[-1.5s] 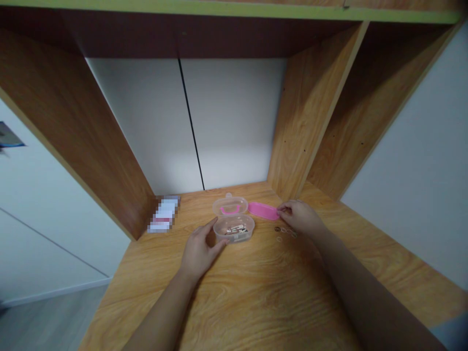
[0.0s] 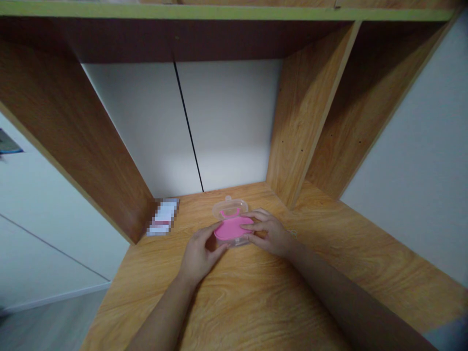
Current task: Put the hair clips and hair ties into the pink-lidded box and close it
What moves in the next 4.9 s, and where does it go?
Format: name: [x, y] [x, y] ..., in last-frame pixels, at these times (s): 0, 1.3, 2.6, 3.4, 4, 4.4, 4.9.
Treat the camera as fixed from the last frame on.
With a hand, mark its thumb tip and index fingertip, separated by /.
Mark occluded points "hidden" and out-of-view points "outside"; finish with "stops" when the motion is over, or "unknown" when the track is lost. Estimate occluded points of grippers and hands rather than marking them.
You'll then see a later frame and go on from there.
small dark hair tie: [277, 230] [277, 230] [277, 230] [277, 230] [277, 230] [276, 228] [270, 222]
left hand: [226, 245]/[222, 223] [229, 245]/[226, 224] [229, 243]/[231, 232] [225, 244]/[227, 226] stops
right hand: [245, 238]/[240, 230] [245, 240]/[241, 238] [274, 218]/[274, 220] [281, 229]/[281, 228] [277, 228]/[279, 230] [277, 225]/[277, 227] [271, 218]/[272, 222]

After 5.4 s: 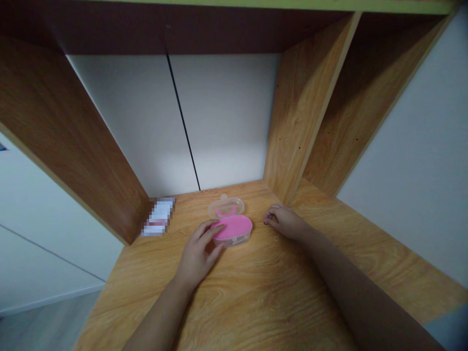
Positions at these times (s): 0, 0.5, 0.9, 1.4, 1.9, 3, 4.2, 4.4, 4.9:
small dark hair tie: [265, 222] [260, 218] [244, 224] stops
small pale hair tie: [276, 239] [276, 239] [276, 239] [276, 239] [276, 239] hidden [241, 230] stops
right hand: [266, 220]/[267, 222] [261, 216]/[262, 219] [244, 222]/[246, 226] [271, 213]/[270, 215] [277, 227]/[281, 228] unknown

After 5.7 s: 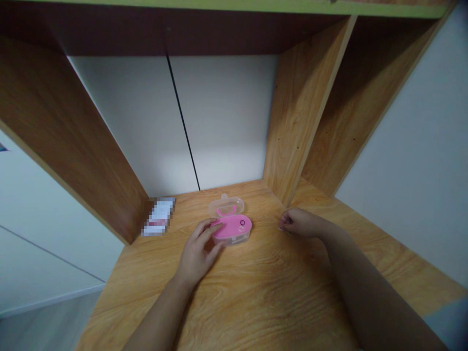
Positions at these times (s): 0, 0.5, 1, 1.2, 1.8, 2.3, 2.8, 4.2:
small pale hair tie: [281, 228] [247, 220] [247, 222] [246, 222] [233, 219] [233, 222] [233, 222] hidden
small pale hair tie: [290, 232] [290, 232] [290, 232] [290, 232] [290, 232] [290, 232] [290, 232] [226, 223]
right hand: [282, 229]/[291, 232] [248, 219]/[248, 222] [248, 224]/[250, 226] [248, 224]/[249, 226] [237, 220]/[236, 224] [288, 220]/[288, 220] [290, 227]/[295, 231] [228, 220]/[230, 223]

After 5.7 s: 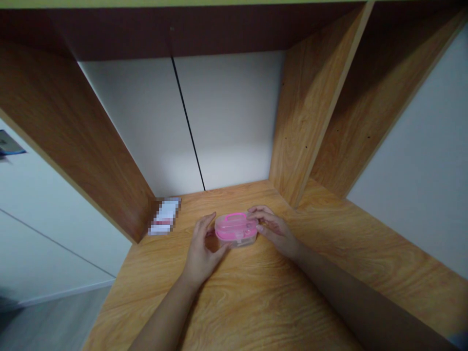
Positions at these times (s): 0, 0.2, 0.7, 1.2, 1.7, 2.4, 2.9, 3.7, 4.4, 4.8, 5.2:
clear oval plastic box with hinged lid and pink handle: [236, 229] [236, 230] [236, 230] [236, 231] [237, 231] [236, 231] [237, 232] [236, 230] [238, 229] [299, 217] [341, 214]
pink oval insert tray: [236, 229] [236, 229] [236, 229] [236, 229] [237, 229] [236, 230] [237, 231] [236, 228] [238, 227] [299, 213] [341, 210]
left hand: [229, 242]/[216, 215] [228, 243]/[223, 221] [231, 245]/[227, 225] [228, 239]/[227, 229] [233, 240]/[227, 230] [235, 244]/[226, 229] [233, 244]/[226, 230] [232, 244]/[222, 221] [233, 251]/[220, 225] stops
right hand: [257, 226]/[248, 222] [251, 231]/[250, 227] [249, 233]/[245, 227] [247, 232]/[244, 228] [240, 247]/[247, 228] [241, 246]/[235, 225] [241, 246]/[235, 225] [246, 247]/[240, 216] [249, 240]/[244, 212] [300, 226]/[301, 206] [337, 222]/[344, 208]

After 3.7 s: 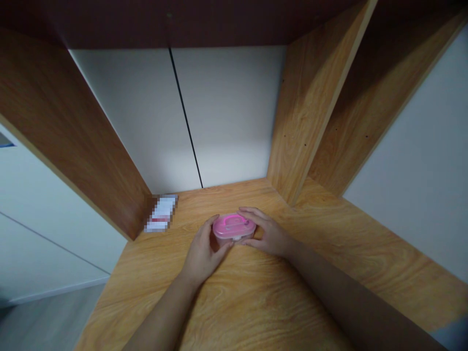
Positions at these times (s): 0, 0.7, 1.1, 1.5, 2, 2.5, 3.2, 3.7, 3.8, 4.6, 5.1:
clear oval plastic box with hinged lid and pink handle: [234, 227] [236, 226] [297, 214] [338, 212] [335, 211] [342, 213] stops
pink oval insert tray: [234, 225] [236, 224] [297, 210] [338, 208] [335, 206] [344, 209] stops
right hand: [243, 244]/[237, 213] [246, 237]/[242, 209] [297, 223]/[299, 204] [334, 220]/[340, 206] [324, 210]/[334, 188] [238, 238]/[234, 217] [241, 246]/[237, 223] [241, 246]/[237, 223] [241, 247]/[237, 223] [242, 245]/[238, 223] [301, 200]/[295, 201]

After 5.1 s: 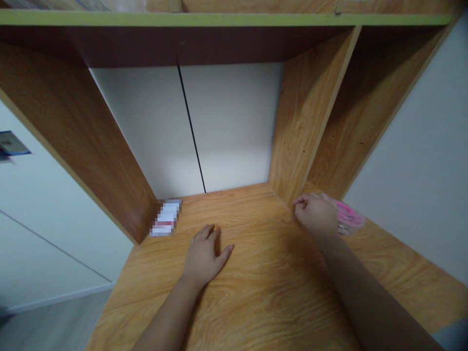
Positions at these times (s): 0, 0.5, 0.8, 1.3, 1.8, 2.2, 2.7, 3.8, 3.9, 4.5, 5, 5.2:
clear oval plastic box with hinged lid and pink handle: [345, 215] [329, 208] [283, 216] [236, 238] [233, 233] [231, 231] [232, 232] [233, 230] [233, 229] [231, 228] [232, 229] [236, 233]
pink oval insert tray: [347, 213] [322, 203] [277, 214] [234, 237] [231, 230] [230, 229] [230, 230] [231, 226] [230, 226] [229, 225] [229, 228] [234, 234]
left hand: [230, 245]/[220, 229] [230, 245]/[220, 229] [230, 245]/[220, 229] [239, 252]/[233, 227] [235, 249]/[224, 222] [234, 247]/[226, 226] [235, 248]/[226, 226] [235, 245]/[229, 226] [235, 245]/[229, 226] [234, 244]/[229, 225] [235, 247]/[229, 225] [235, 249]/[228, 227]
right hand: [302, 204]/[296, 205] [321, 200]/[329, 203] [276, 218]/[279, 212] [235, 256]/[230, 236] [237, 246]/[234, 238] [239, 246]/[239, 243] [239, 248]/[238, 244] [236, 243]/[238, 237] [236, 242]/[238, 237] [241, 242]/[236, 237] [239, 236]/[235, 234] [241, 229]/[235, 224]

